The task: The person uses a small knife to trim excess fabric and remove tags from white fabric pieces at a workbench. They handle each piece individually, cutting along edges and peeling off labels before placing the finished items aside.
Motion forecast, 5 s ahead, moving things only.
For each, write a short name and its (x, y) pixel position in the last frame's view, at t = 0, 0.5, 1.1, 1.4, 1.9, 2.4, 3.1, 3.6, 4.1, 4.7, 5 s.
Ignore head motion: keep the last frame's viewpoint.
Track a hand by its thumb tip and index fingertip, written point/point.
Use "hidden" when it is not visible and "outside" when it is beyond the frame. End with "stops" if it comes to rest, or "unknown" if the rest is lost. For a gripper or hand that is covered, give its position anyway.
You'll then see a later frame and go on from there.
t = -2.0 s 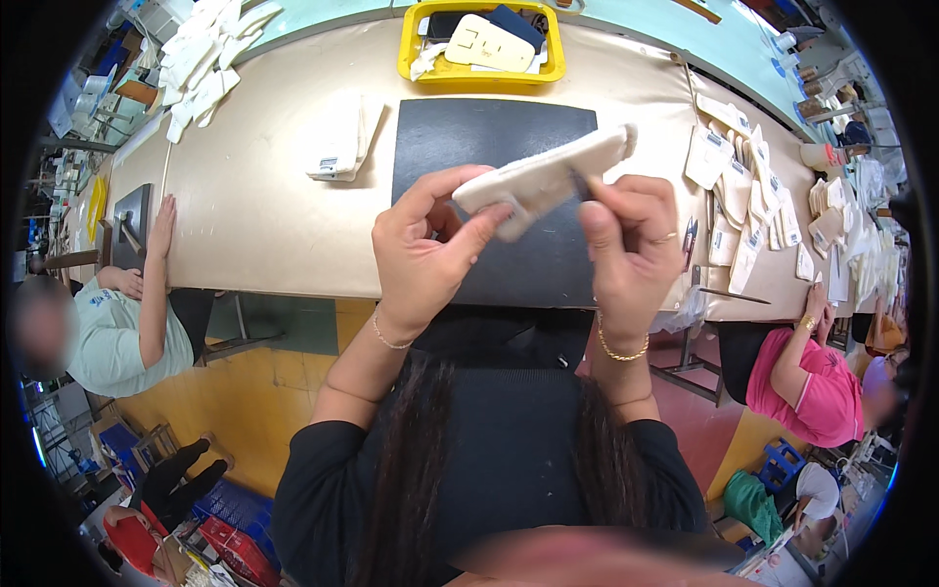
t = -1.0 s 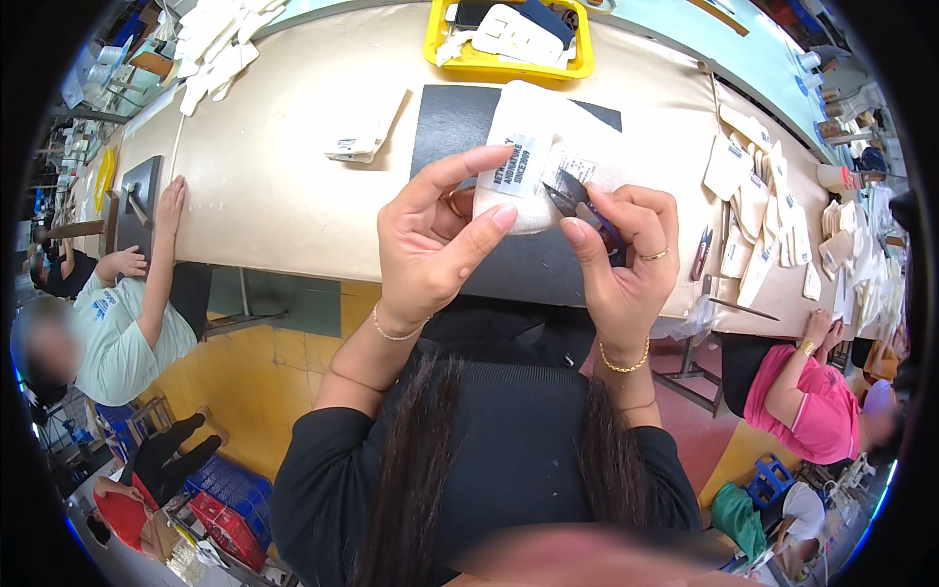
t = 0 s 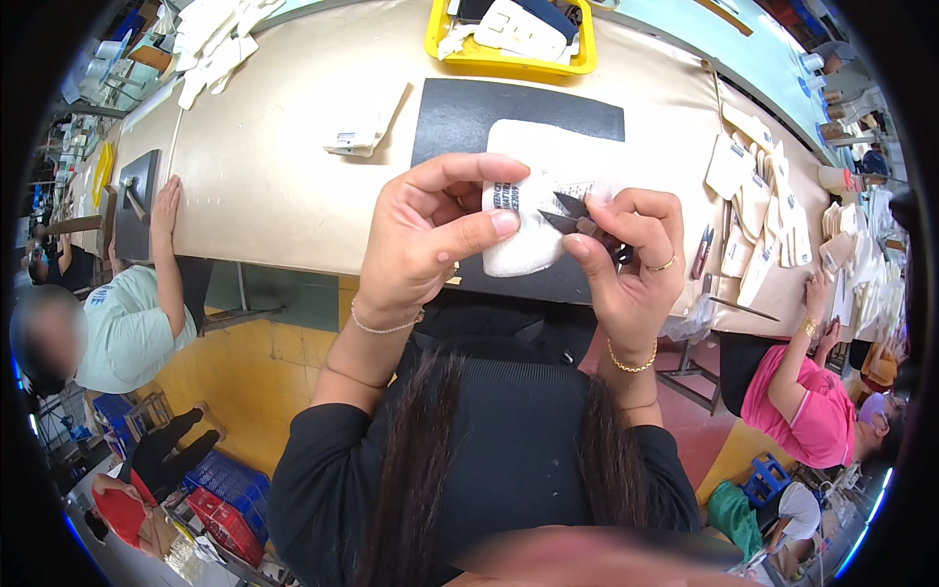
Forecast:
white fabric shoe tongue with label: (555, 183) (552, 194) (567, 179) (558, 181) (542, 190) (566, 181) (560, 209) (560, 217) (554, 237) (559, 243) (578, 241)
dark thread snips: (590, 226) (581, 225) (594, 224) (590, 222) (574, 223) (587, 228) (601, 230) (591, 238) (588, 242) (587, 246) (654, 235)
left hand: (512, 218)/(516, 165) (510, 225)/(521, 168) (515, 220)/(514, 163) (513, 230)/(509, 173) (514, 226)/(513, 166) (521, 223)/(517, 168) (519, 222)/(520, 171) (522, 226)/(529, 178) (522, 234)/(536, 188) (534, 226)/(544, 189) (534, 231)/(541, 178)
right hand: (562, 237)/(590, 207) (571, 236)/(585, 213) (582, 237)/(601, 213) (577, 233)/(596, 210) (581, 241)/(582, 212) (562, 240)/(585, 208) (583, 242)/(598, 218) (576, 256)/(591, 218) (581, 262)/(593, 227) (584, 258)/(591, 230) (638, 243)/(657, 224)

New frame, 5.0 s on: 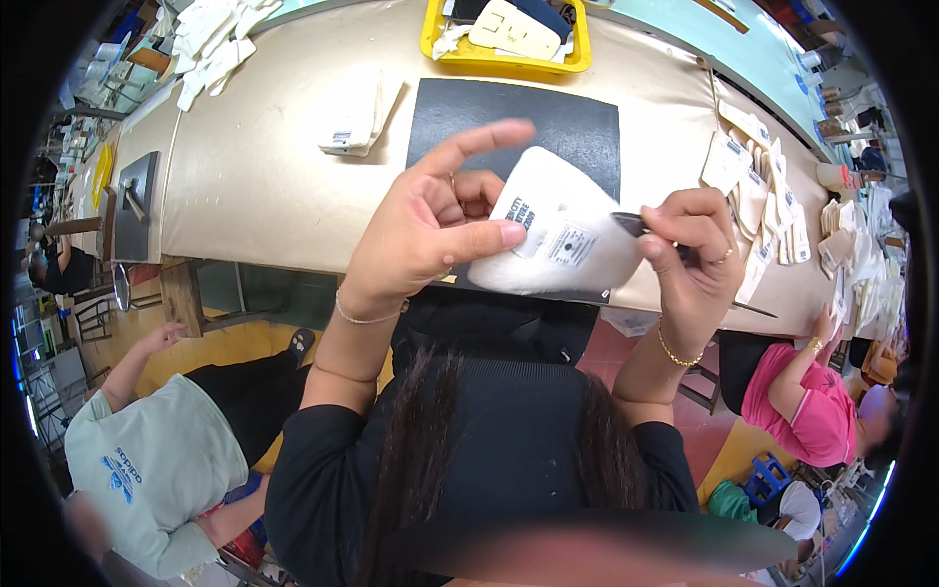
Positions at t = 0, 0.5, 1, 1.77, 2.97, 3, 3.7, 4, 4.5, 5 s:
white fabric shoe tongue with label: (558, 227) (567, 149) (367, 105) (356, 104) stops
white fabric shoe tongue with label: (725, 164) (725, 164) (725, 164) (719, 139) (527, 140) (528, 142) (550, 146) (558, 149) (562, 150) (555, 146)
dark thread snips: (646, 229) (620, 234) (635, 199) (734, 184) (592, 189) (592, 188) (594, 184) (609, 188) (592, 196) (596, 189)
left hand: (524, 225)/(530, 172) (492, 207)/(513, 199) (358, 142)/(363, 121) (442, 151)/(433, 115) (500, 200)/(477, 120) (500, 202)/(480, 121) (521, 225)/(499, 131) (523, 221)/(495, 126) (518, 220)/(489, 125) unknown
right hand: (630, 237)/(649, 217) (590, 244)/(617, 218) (622, 196)/(640, 183) (721, 165)/(729, 161) (570, 193)/(588, 168) (571, 193)/(588, 168) (576, 188)/(597, 165) (586, 191)/(608, 170) (566, 201)/(592, 172) (572, 195)/(595, 168)

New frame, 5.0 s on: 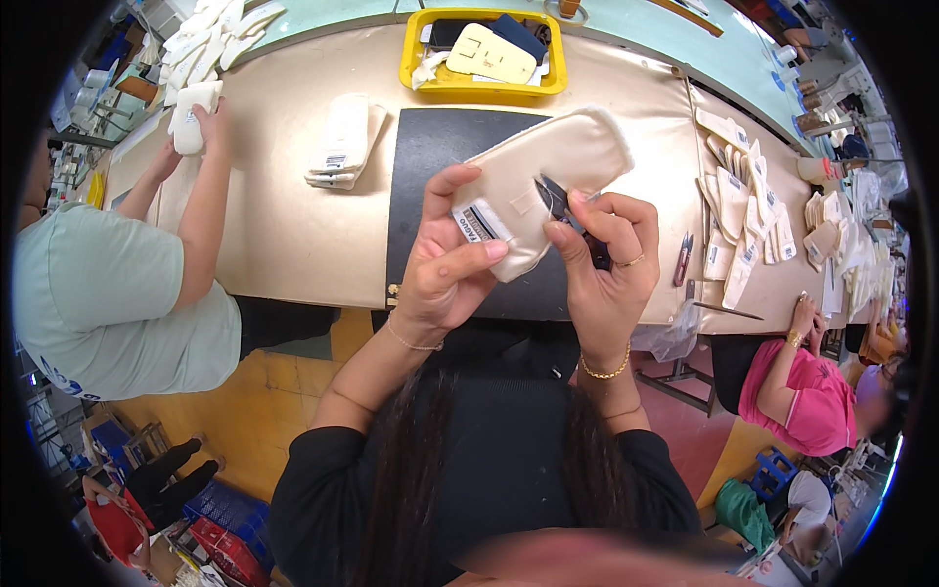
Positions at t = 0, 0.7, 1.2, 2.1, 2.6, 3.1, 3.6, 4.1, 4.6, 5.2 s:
white fabric shoe tongue with label: (525, 188) (514, 185) (517, 193) (503, 182) (498, 183) (504, 188) (504, 207) (505, 211) (490, 207) (487, 169)
dark thread snips: (572, 217) (587, 225) (573, 225) (580, 228) (562, 226) (562, 238) (571, 253) (569, 256) (578, 244) (582, 229)
right hand: (549, 224)/(570, 197) (562, 234)/(588, 212) (553, 231)/(573, 207) (557, 232)/(575, 212) (545, 233)/(559, 209) (539, 249)/(559, 220) (545, 262)/(566, 233) (540, 269)/(562, 236) (554, 253)/(574, 235) (557, 241)/(580, 211)

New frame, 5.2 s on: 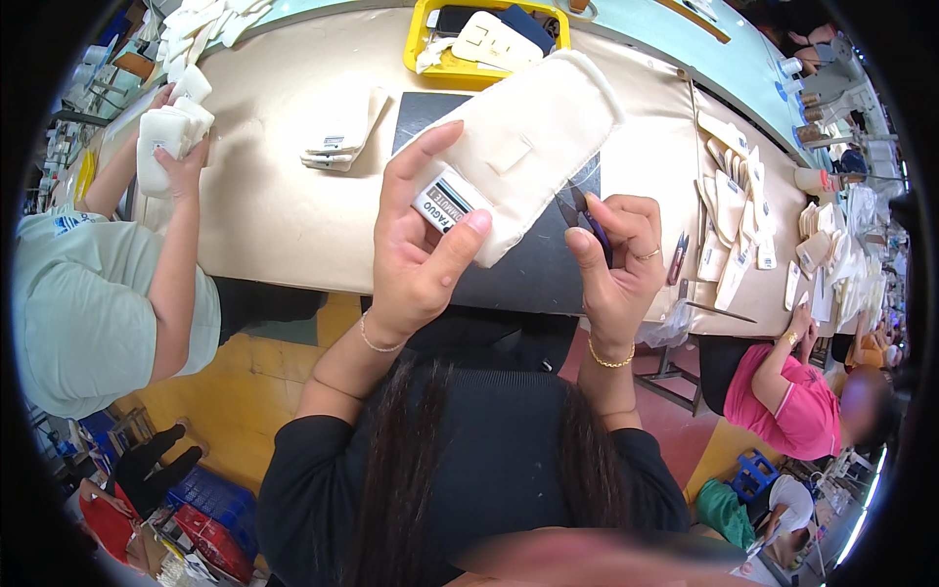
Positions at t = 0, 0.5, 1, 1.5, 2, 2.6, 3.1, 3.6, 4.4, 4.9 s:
white fabric shoe tongue with label: (514, 151) (515, 147) (508, 153) (505, 145) (507, 139) (508, 136) (510, 134) (525, 155) (541, 173) (547, 175)
dark thread snips: (588, 222) (594, 218) (588, 220) (604, 233) (562, 242) (568, 233) (602, 215) (636, 210) (596, 213) (596, 215)
left hand: (483, 215)/(446, 123) (480, 213)/(442, 118) (483, 222)/(447, 134) (485, 224)/(445, 122) (490, 222)/(440, 116) (496, 217)/(434, 113) (496, 220)/(434, 116) (507, 232)/(452, 124) (481, 218)/(502, 145) (501, 226)/(506, 144)
right hand: (563, 232)/(587, 204) (573, 221)/(593, 204) (575, 224)/(591, 200) (580, 236)/(598, 211) (536, 252)/(558, 220) (545, 240)/(565, 217) (578, 219)/(603, 197) (588, 183)/(585, 196) (560, 222)/(597, 200) (560, 223)/(595, 205)

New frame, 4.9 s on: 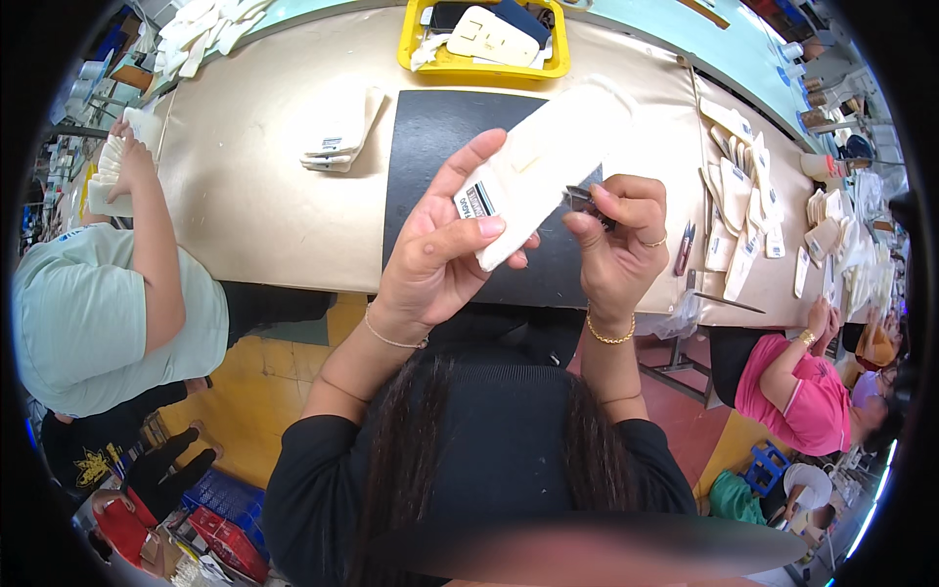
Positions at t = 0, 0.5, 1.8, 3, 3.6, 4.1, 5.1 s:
white fabric shoe tongue with label: (540, 167) (511, 140) (538, 150) (530, 167) (503, 144) (504, 151) (521, 149)
dark thread snips: (593, 207) (607, 217) (563, 222) (589, 215) (558, 243) (543, 241) (555, 227)
left hand: (494, 222)/(499, 138) (496, 221)/(442, 116) (495, 214)/(448, 118) (472, 208)/(484, 179) (454, 208)/(479, 199) (457, 213)/(468, 211) (474, 226)/(439, 148)
right hand: (556, 216)/(591, 196) (566, 228)/(603, 203) (536, 236)/(561, 186) (554, 226)/(581, 192) (529, 254)/(553, 217) (518, 252)/(540, 220) (524, 239)/(553, 203)

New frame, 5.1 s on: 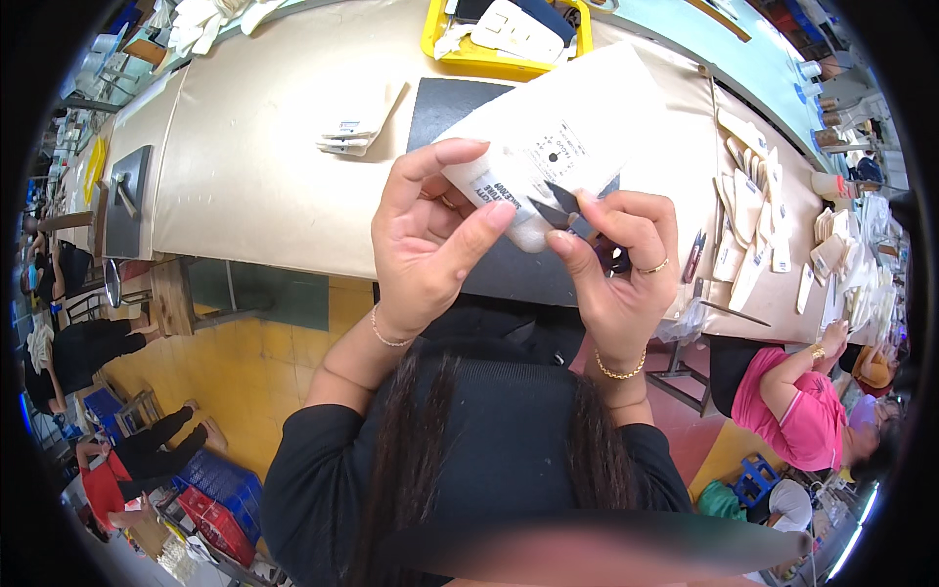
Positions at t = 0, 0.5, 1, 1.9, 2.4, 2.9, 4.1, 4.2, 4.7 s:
white fabric shoe tongue with label: (555, 144) (546, 162) (554, 175) (562, 168) (563, 169) (567, 161) (572, 156) (578, 180) (572, 173)
dark thread snips: (581, 225) (575, 222) (625, 236) (572, 228) (578, 230) (588, 241) (589, 232) (638, 241) (651, 205)
left hand: (501, 218)/(472, 136) (503, 220)/(481, 147) (508, 220)/(481, 140) (511, 211)/(490, 129) (516, 227)/(480, 133) (511, 215)/(470, 136) (526, 240)/(521, 168) (533, 229)/(514, 147) (510, 214)/(547, 207)
right hand: (548, 235)/(581, 200) (552, 231)/(579, 199) (625, 258)/(616, 206) (553, 240)/(572, 210) (560, 244)/(581, 220) (556, 252)/(586, 224) (576, 246)/(599, 227) (614, 235)/(644, 205) (627, 188)/(628, 161)

